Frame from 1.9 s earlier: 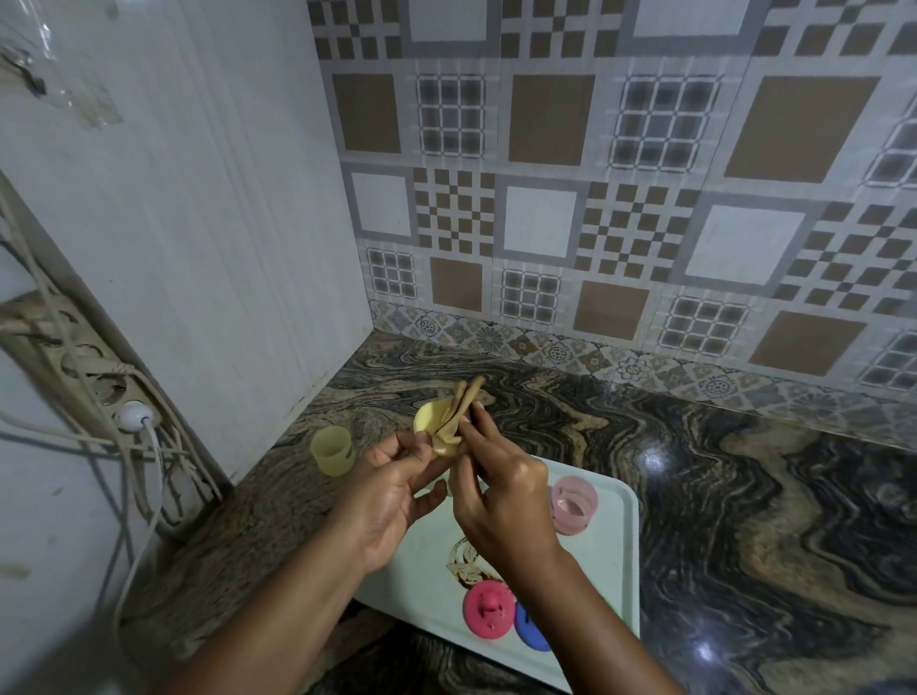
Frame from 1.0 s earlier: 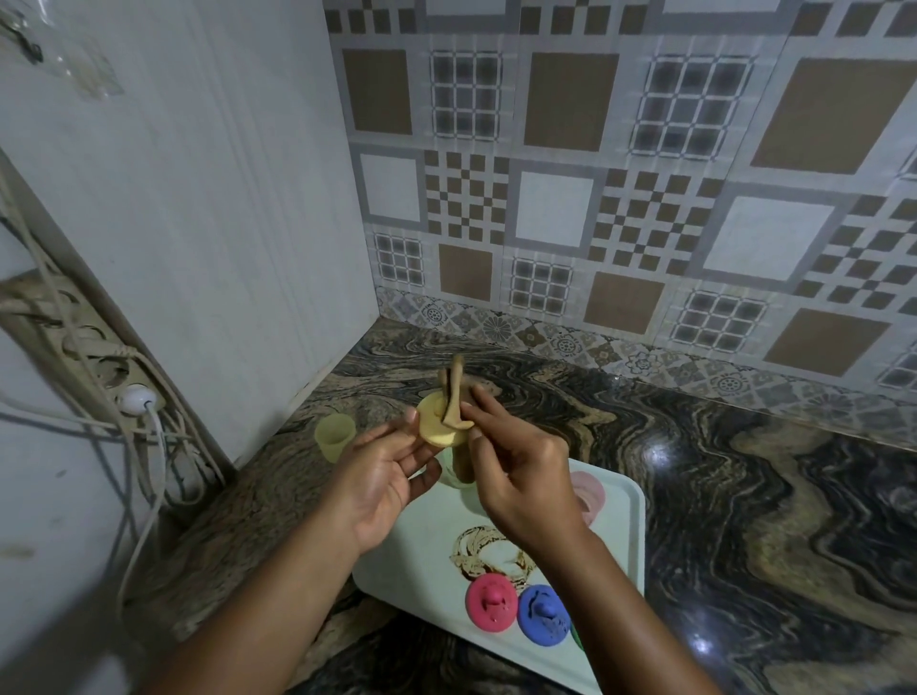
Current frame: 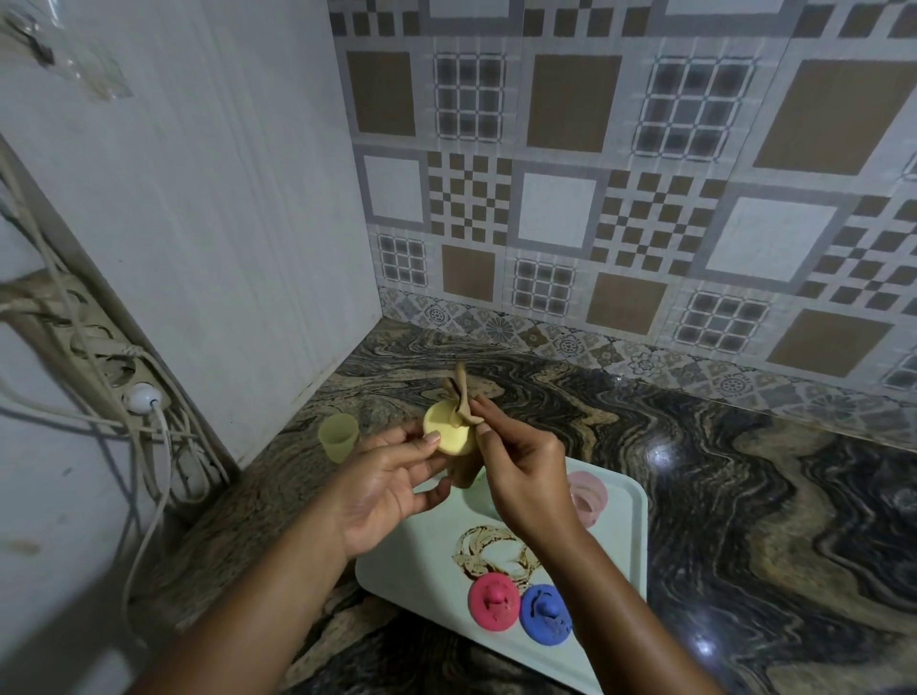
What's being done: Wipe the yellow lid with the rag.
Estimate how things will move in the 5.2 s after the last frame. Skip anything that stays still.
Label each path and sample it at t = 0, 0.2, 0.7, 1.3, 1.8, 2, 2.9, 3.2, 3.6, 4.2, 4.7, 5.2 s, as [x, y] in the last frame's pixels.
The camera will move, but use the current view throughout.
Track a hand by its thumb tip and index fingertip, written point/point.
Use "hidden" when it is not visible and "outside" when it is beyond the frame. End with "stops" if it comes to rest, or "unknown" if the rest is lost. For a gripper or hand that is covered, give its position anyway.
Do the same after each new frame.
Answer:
yellow lid: [447, 428] [446, 435] [441, 417] [441, 444] [397, 443] [378, 437] [337, 422] [342, 424] [344, 425] [344, 427] [346, 426] [337, 425]
brown rag: [466, 416] [460, 411] [462, 408] [454, 441] [428, 444] [418, 435] [366, 401] [367, 400] [369, 405] [374, 410] [375, 409] [452, 409]
left hand: [443, 439]/[452, 422] [436, 428]/[447, 423] [442, 448]/[435, 427] [428, 427]/[429, 417] [388, 437]/[386, 418] [369, 432]/[367, 414] [333, 418]/[330, 408] [339, 425]/[339, 412] [333, 431]/[340, 415] [335, 424]/[340, 410] [340, 419]/[337, 402] [402, 391]/[406, 381]
right hand: [481, 427]/[468, 401] [481, 434]/[466, 404] [472, 454]/[462, 421] [474, 434]/[443, 431] [450, 429]/[427, 421] [438, 416]/[417, 426] [375, 406]/[372, 395] [374, 406]/[374, 397] [382, 402]/[371, 388] [387, 401]/[371, 385] [389, 400]/[372, 385] [471, 394]/[447, 398]

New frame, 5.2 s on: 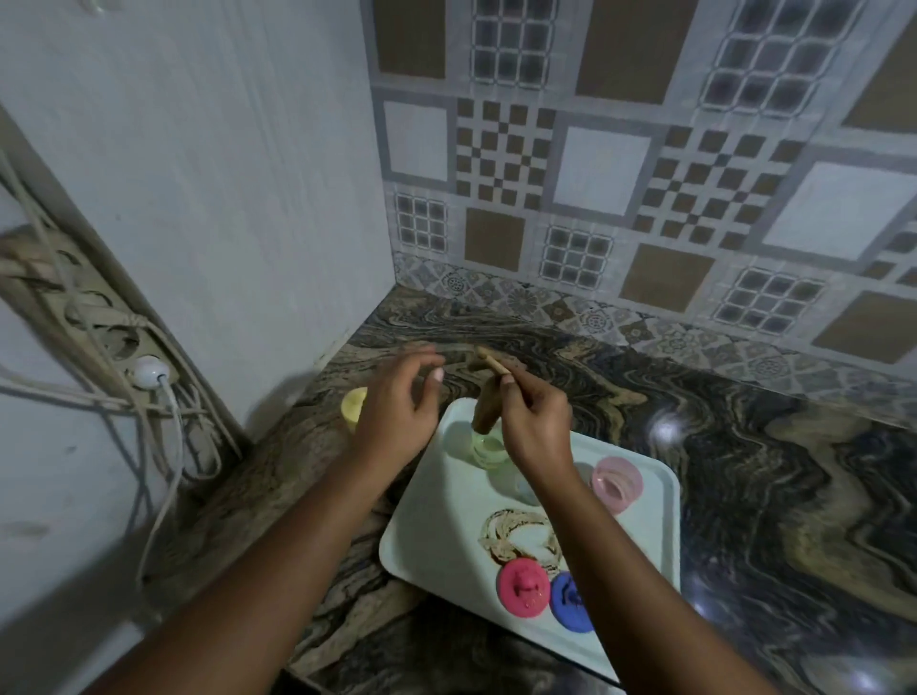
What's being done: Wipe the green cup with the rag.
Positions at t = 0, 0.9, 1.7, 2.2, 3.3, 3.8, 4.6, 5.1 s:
brown rag: [489, 393] [539, 445] [564, 388] [573, 364] [624, 358] [610, 362] [621, 343] [633, 344]
translucent green cup: [489, 449] [496, 443] [533, 402] [537, 392] [579, 374] [567, 385] [577, 371] [589, 357]
left hand: [435, 372]/[438, 360] [478, 441]/[486, 442] [506, 386]/[518, 364] [514, 357]/[518, 355] [569, 332]/[581, 316] [583, 346]/[587, 324] [565, 344]/[586, 326] [578, 322]/[593, 293]
right hand: [511, 377]/[482, 380] [562, 436]/[534, 412] [579, 401]/[567, 366] [536, 435]/[575, 362] [603, 416]/[639, 371] [582, 419]/[616, 370] [597, 410]/[639, 354] [611, 406]/[652, 356]

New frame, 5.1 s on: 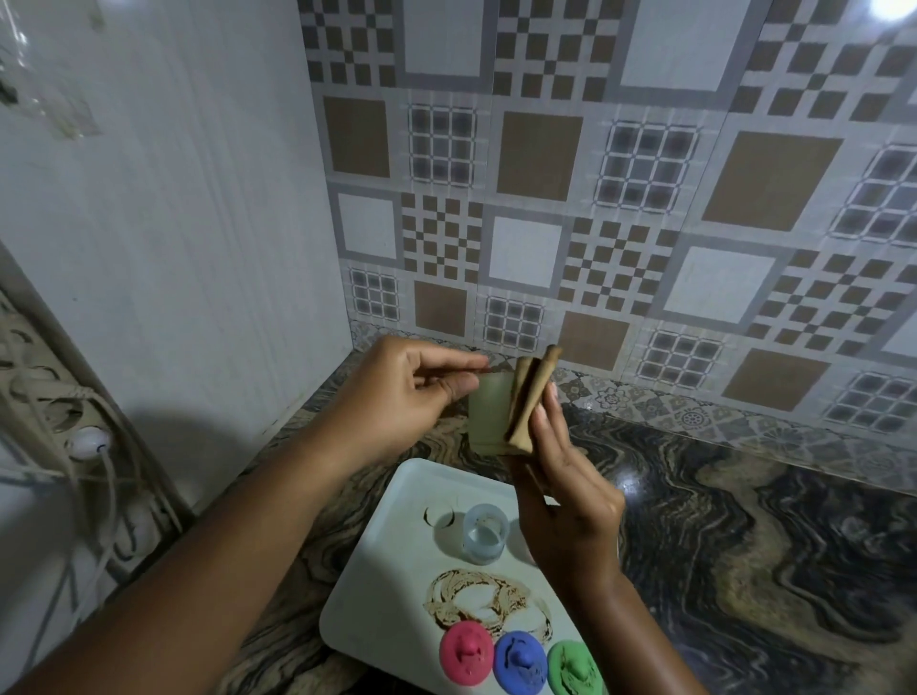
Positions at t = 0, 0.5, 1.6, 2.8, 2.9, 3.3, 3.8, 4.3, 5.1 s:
brown rag: [530, 400] [523, 406] [543, 406] [563, 395] [558, 394] [548, 399] [531, 407] [537, 401] [502, 401]
translucent green cup: [494, 413] [489, 427] [499, 428] [509, 418] [504, 421] [499, 415] [493, 419] [496, 415] [472, 418]
left hand: [477, 382]/[490, 358] [494, 393]/[499, 369] [500, 388]/[508, 377] [471, 385]/[493, 368] [470, 386]/[488, 373] [488, 382]/[498, 364] [469, 387]/[487, 373] [469, 390]/[485, 370] [479, 386]/[487, 371]
right hand: [518, 455]/[542, 409] [510, 457]/[535, 410] [519, 463]/[545, 418] [528, 459]/[570, 414] [524, 459]/[563, 413] [526, 456]/[554, 415] [533, 454]/[537, 417] [529, 451]/[550, 407] [514, 452]/[498, 412]

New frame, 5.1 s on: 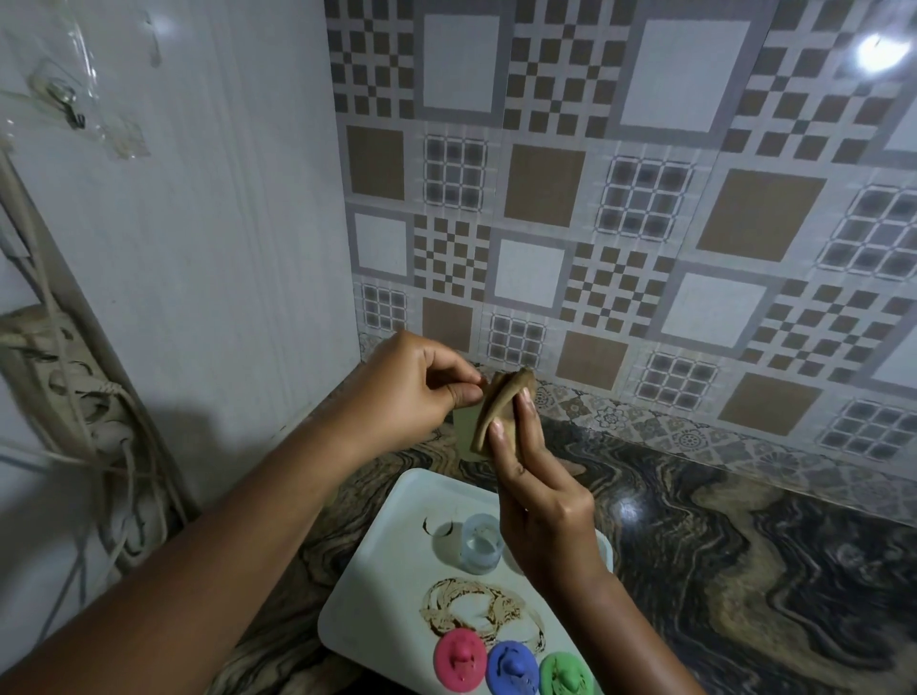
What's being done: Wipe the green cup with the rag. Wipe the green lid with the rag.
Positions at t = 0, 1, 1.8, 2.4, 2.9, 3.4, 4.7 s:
brown rag: [502, 407] [481, 402] [410, 420] [402, 425] [478, 439] [612, 643] [588, 592]
translucent green cup: [473, 421] [413, 404] [373, 439] [374, 443] [372, 450] [370, 458] [370, 458]
green lid: [566, 678] [566, 678] [566, 678] [566, 678] [566, 678] [566, 678] [554, 603]
left hand: [480, 392]/[488, 379] [398, 396]/[404, 391] [374, 449]/[370, 456] [375, 457]/[371, 457] [433, 430]/[425, 407] [550, 639]/[554, 618] [537, 591]/[540, 592]
right hand: [511, 456]/[498, 417] [513, 390]/[495, 376] [423, 408]/[409, 425] [416, 413]/[407, 431] [500, 421]/[483, 430] [635, 626]/[611, 636] [610, 601]/[588, 588]

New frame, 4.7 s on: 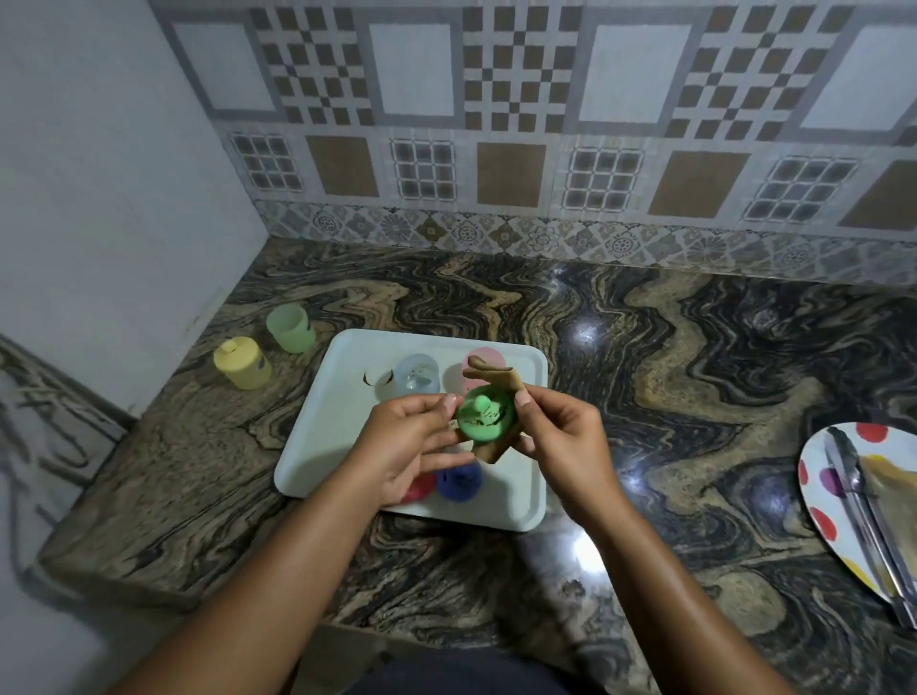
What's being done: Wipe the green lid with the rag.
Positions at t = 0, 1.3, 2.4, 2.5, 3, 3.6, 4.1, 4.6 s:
brown rag: [497, 391] [391, 347] [388, 327] stops
green lid: [484, 413] [417, 404] [405, 376] [407, 374] [403, 379] [406, 380] [402, 373] [400, 371]
left hand: [455, 403]/[462, 404] [379, 385]/[420, 381] [365, 363]/[403, 365] [366, 367]/[398, 361] [364, 364]/[397, 362] [366, 369]/[398, 360] [360, 361]/[392, 354] [363, 362]/[393, 349]
right hand: [519, 395]/[496, 388] [433, 370]/[405, 346] [424, 359]/[392, 329] [426, 353]/[398, 322] [424, 362]/[401, 338] [426, 357]/[395, 327] [425, 358]/[400, 329] [427, 357]/[400, 334]

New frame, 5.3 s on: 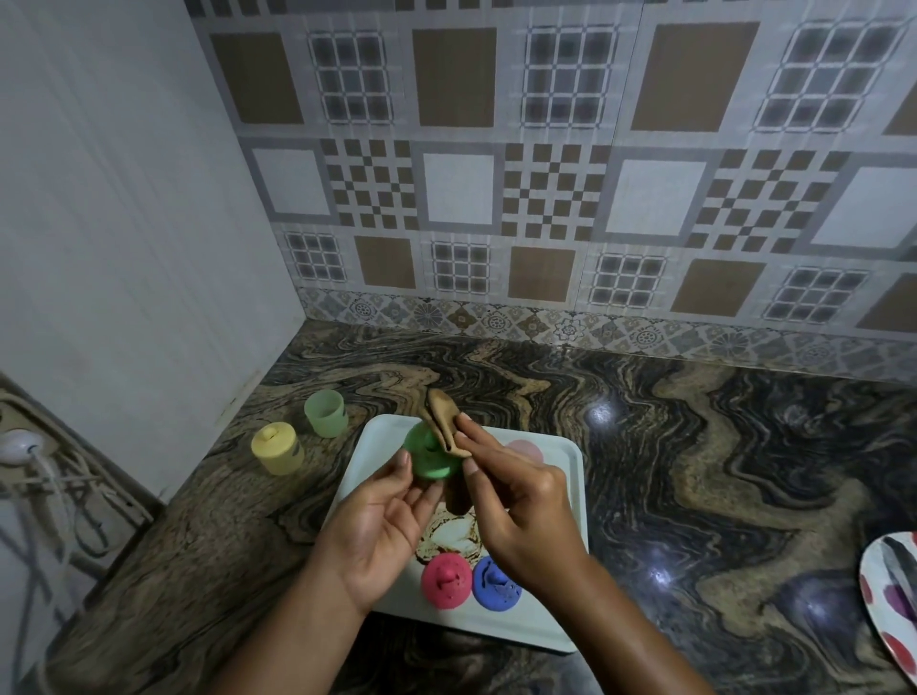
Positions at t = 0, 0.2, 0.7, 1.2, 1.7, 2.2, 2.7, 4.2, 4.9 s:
green lid: [431, 449] [424, 454] [416, 442] [429, 445] [434, 448] [446, 454] [441, 454] [449, 454] [440, 448]
left hand: [417, 459]/[439, 443] [408, 458]/[438, 447] [404, 448]/[431, 429] [420, 459]/[440, 441] [420, 459]/[436, 443] [432, 474]/[455, 449] [427, 466]/[447, 449] [441, 472]/[459, 442] [423, 446]/[444, 436]
right hand: [473, 464]/[458, 434] [469, 477]/[454, 446] [465, 481]/[453, 448] [472, 465]/[459, 434] [477, 464]/[461, 434] [484, 457]/[468, 432] [484, 452]/[464, 429] [489, 453]/[471, 428] [483, 463]/[463, 433]

